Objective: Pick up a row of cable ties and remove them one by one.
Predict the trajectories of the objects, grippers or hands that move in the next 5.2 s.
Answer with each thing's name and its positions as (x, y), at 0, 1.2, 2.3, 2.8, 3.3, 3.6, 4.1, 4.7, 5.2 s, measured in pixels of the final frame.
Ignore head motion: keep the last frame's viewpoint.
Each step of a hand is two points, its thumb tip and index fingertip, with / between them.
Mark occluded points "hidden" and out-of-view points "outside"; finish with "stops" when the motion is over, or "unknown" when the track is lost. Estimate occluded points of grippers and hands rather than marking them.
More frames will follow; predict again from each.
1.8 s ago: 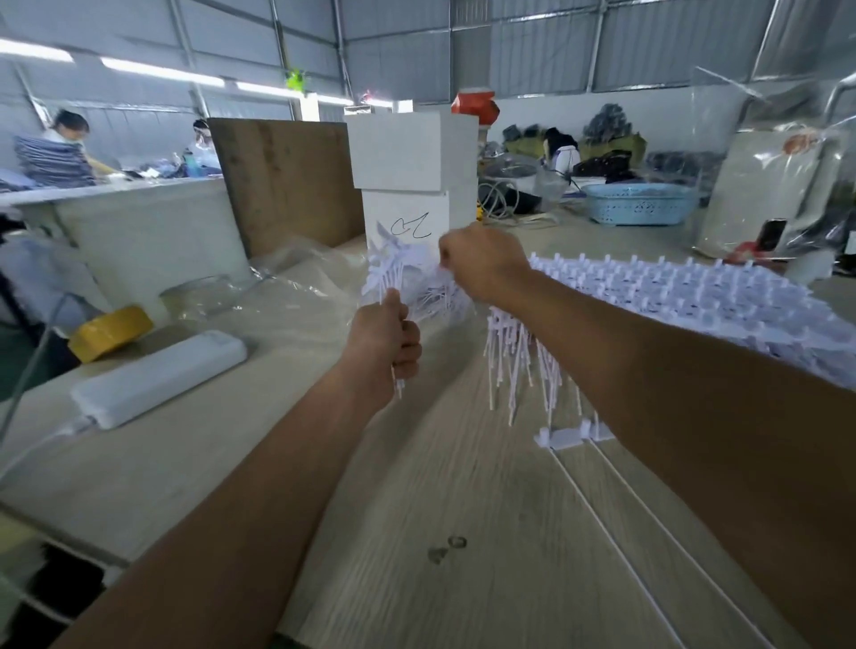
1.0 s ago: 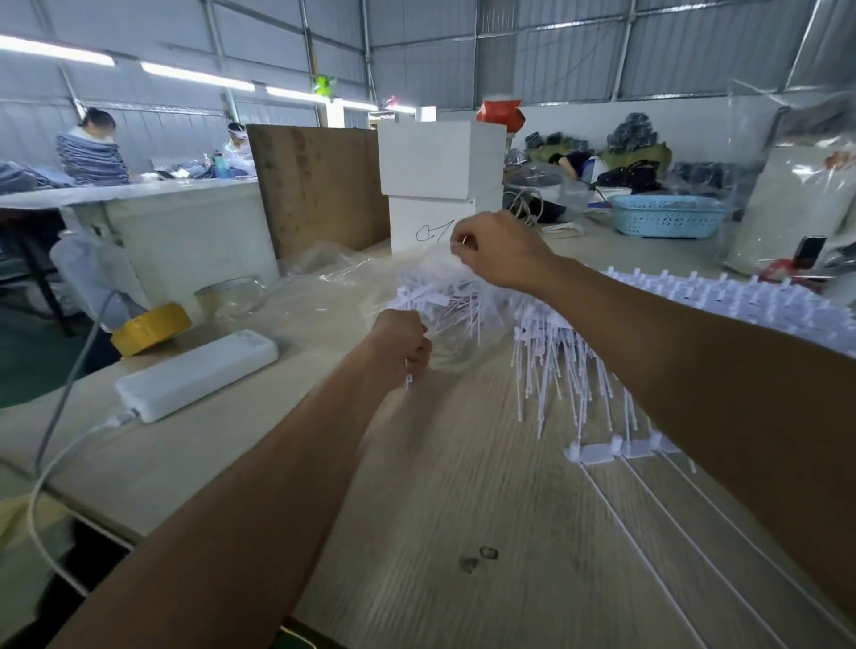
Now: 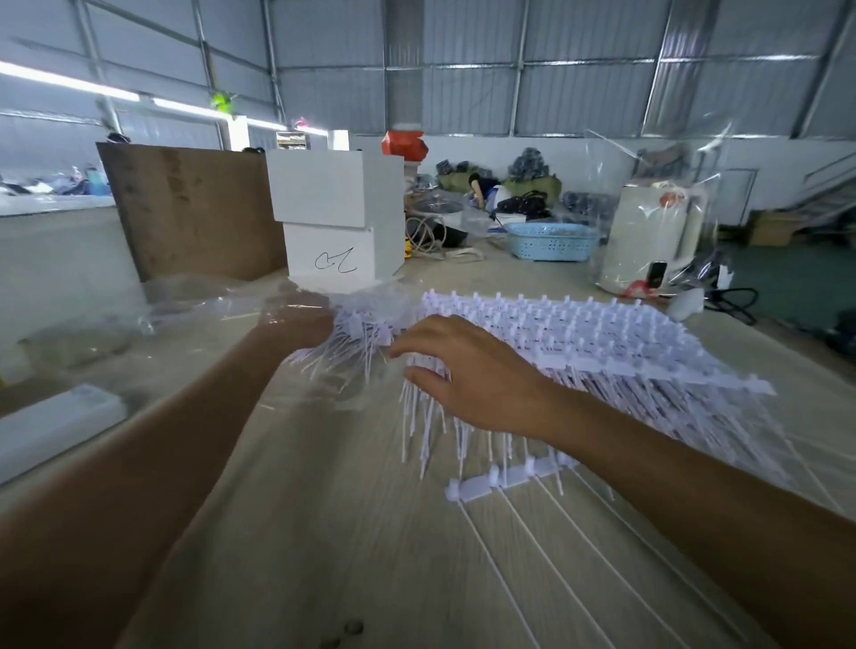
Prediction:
clear plastic bag of loose cable ties: (334, 335) (391, 386) stops
row of white cable ties: (548, 466) (548, 466) (519, 470) (538, 505) (588, 407) (552, 415) (527, 376) (513, 425) (454, 431)
left hand: (331, 317)/(320, 319) (460, 351)/(458, 336) (503, 396)/(514, 370) (544, 370)/(548, 364) (624, 474)/(623, 459) (593, 432)/(573, 437) (496, 354)/(520, 323) (537, 397)/(543, 397) (608, 382)/(599, 412)
right hand: (408, 368)/(392, 351) (674, 398)/(657, 375) (542, 477)/(503, 458) (477, 541)/(454, 508) (624, 332)/(601, 302) (674, 357)/(653, 311) (694, 457)/(648, 422) (736, 378)/(733, 360) (679, 341)/(649, 357)

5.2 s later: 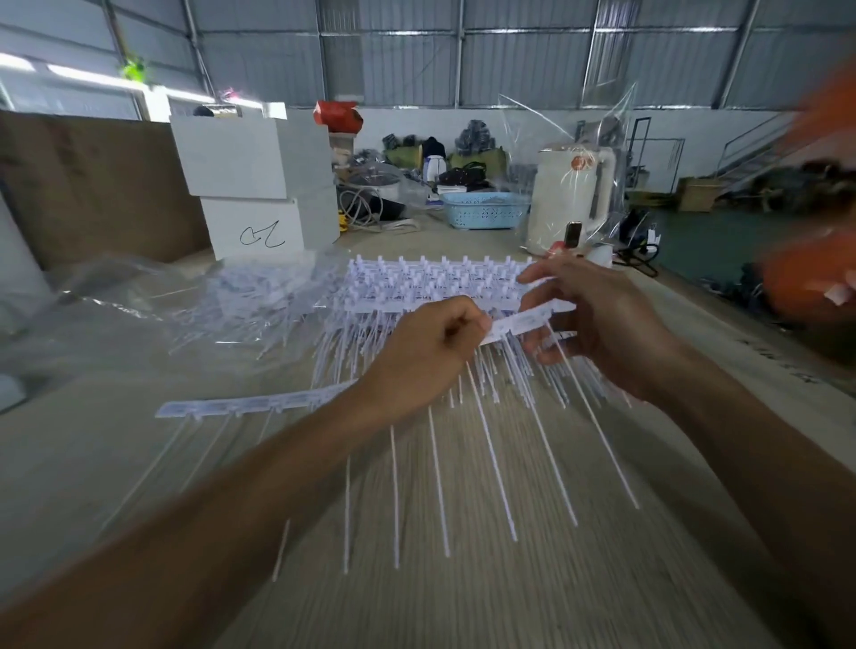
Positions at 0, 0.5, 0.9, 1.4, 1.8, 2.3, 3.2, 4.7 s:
small bunch of white cable ties: hidden hidden (519, 297) (537, 359) (528, 347) (522, 334) (505, 323) (491, 336)
left hand: (486, 318)/(480, 345) (464, 318)/(472, 349) (474, 325)/(469, 357) (481, 324)/(470, 319) (461, 314)/(454, 367) (457, 319)/(444, 362) (466, 336)/(438, 374) (447, 348)/(465, 356)
right hand: (541, 276)/(520, 294) (499, 322)/(495, 330) (512, 294)/(513, 311) (486, 318)/(478, 341) (482, 333)/(483, 343) (481, 328)/(478, 334) (506, 319)/(503, 353) (474, 341)/(462, 351)

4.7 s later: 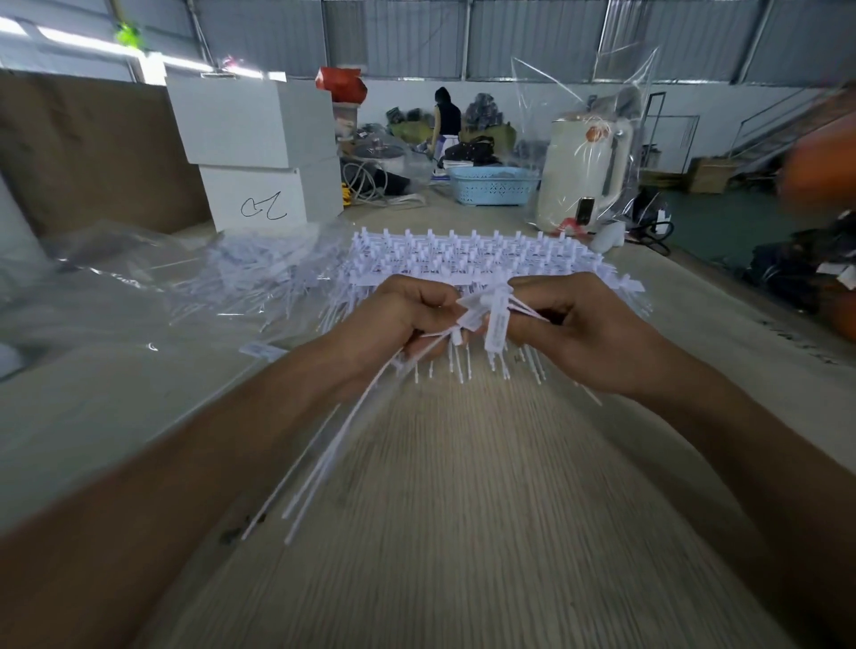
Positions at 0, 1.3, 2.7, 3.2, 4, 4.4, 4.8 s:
row of white cable ties: (381, 359) (377, 345) (398, 341) (396, 338) (392, 340) (412, 336) (408, 325)
small bunch of white cable ties: (506, 308) (495, 279) (534, 251) (525, 268) (499, 295) (551, 266) (528, 274)
left hand: (458, 320)/(476, 329) (450, 282)/(452, 315) (448, 312)/(470, 292) (461, 284)/(448, 328) (458, 311)/(431, 343) (461, 315)/(464, 337) (471, 306)/(462, 294)
right hand: (488, 312)/(474, 324) (476, 295)/(469, 325) (522, 258)/(508, 291) (487, 280)/(480, 311) (499, 289)/(531, 326) (533, 272)/(528, 316) (480, 295)/(478, 333)

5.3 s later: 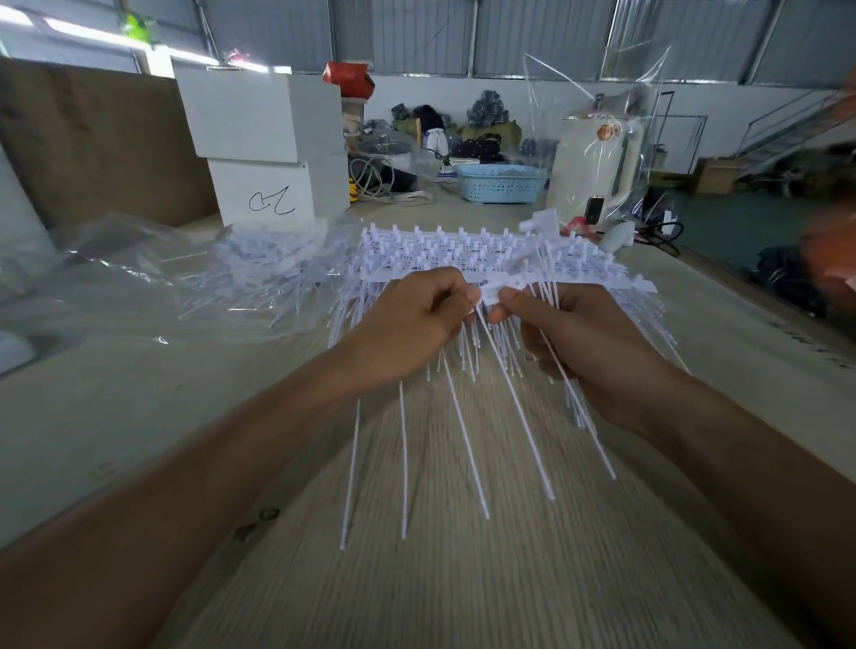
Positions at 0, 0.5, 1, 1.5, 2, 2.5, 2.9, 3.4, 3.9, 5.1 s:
row of white cable ties: (431, 324) (422, 321) (421, 344) (432, 318) (424, 364) (443, 319) (429, 327) (421, 338) (420, 332) (463, 326)
small bunch of white cable ties: (542, 261) (549, 255) (512, 286) (558, 251) (516, 278) (550, 256) (556, 259) (496, 281) (485, 303) (541, 275)
left hand: (476, 287)/(464, 323) (460, 297)/(456, 308) (463, 342)/(451, 349) (460, 290)/(463, 319) (483, 320)/(484, 316) (472, 277)/(456, 333) (470, 308)/(451, 341) (468, 322)/(419, 341) (459, 323)/(427, 337) (493, 293)/(479, 335)
right hand: (502, 289)/(491, 319) (502, 292)/(484, 302) (502, 307)/(515, 340) (534, 265)/(518, 302) (483, 302)/(484, 339) (507, 283)/(496, 308) (507, 293)/(498, 317) (499, 301)/(497, 319) (516, 317)/(515, 344) (498, 281)/(512, 325)

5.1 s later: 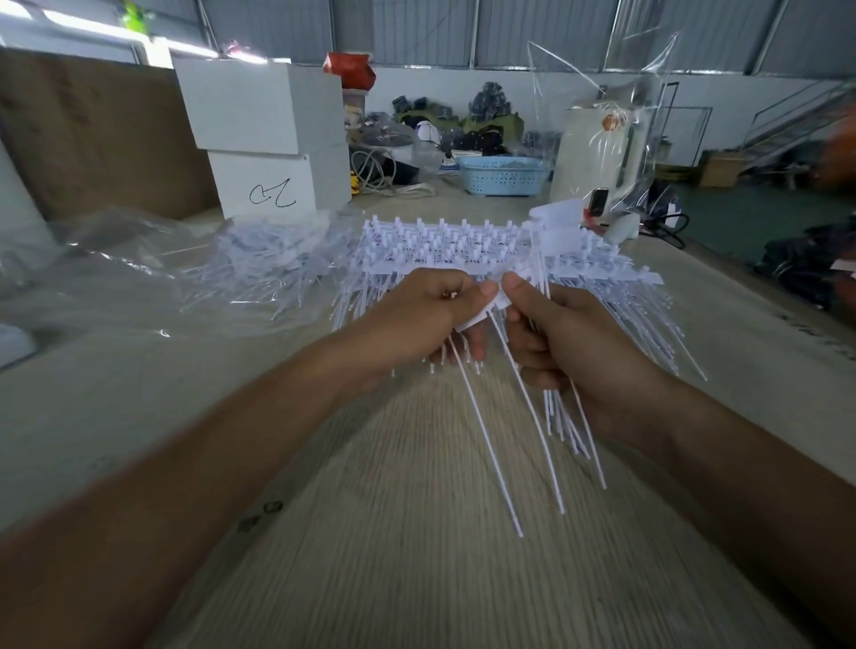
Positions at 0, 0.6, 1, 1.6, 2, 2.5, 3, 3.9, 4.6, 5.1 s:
row of white cable ties: (468, 317) (462, 321) (459, 335) (487, 308) (478, 291) (477, 316) (481, 278) hidden hidden hidden
small bunch of white cable ties: (548, 265) (528, 261) (508, 280) (526, 273) (537, 255) (515, 269) (545, 247) (588, 253) (339, 177) (173, 249)
left hand: (499, 284)/(485, 326) (480, 302)/(489, 334) (499, 333)/(475, 356) (487, 302)/(485, 302) (472, 275)/(477, 286) (485, 318)/(490, 309) (502, 272)/(494, 267) (556, 296)/(550, 296) (348, 134)/(357, 174) (196, 238)/(182, 252)
right hand: (504, 271)/(519, 316) (499, 287)/(511, 332) (500, 308)/(496, 329) (485, 278)/(496, 328) (495, 273)/(495, 302) (506, 313)/(498, 295) (510, 255)/(503, 290) (521, 277)/(533, 282) (344, 343)/(372, 361) (279, 246)/(262, 248)

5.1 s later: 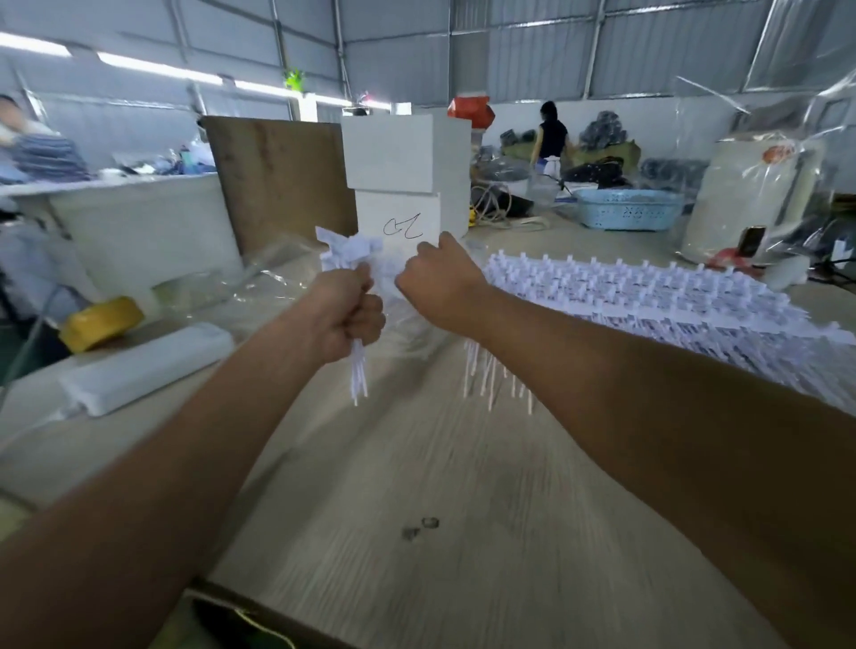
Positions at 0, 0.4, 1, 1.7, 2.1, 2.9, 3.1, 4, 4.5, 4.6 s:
clear plastic bag of loose cable ties: (395, 294) (388, 271) (444, 252) (405, 297) (392, 269) stops
small bunch of white cable ties: (352, 281) (401, 278) hidden hidden hidden hidden hidden hidden hidden hidden
row of white cable ties: hidden (568, 309) (568, 309) (642, 328) (620, 306) (627, 133) (624, 137) (538, 356) (532, 378) (530, 380)
left hand: (367, 272)/(360, 285) (408, 288)/(401, 295) (422, 250)/(415, 253) (439, 289)/(438, 303) (497, 247)/(507, 245) (710, 116)/(726, 95) (730, 113)/(692, 152) (675, 345)/(675, 362) (663, 354)/(666, 392) (657, 355)/(677, 389)
right hand: (427, 281)/(411, 281) (436, 177)/(452, 191) (527, 197)/(493, 187) (537, 335)/(534, 321) (561, 297)/(544, 282) outside (836, 29)/(828, 0) (724, 361)/(713, 367) (720, 386)/(716, 393) (716, 389)/(714, 395)

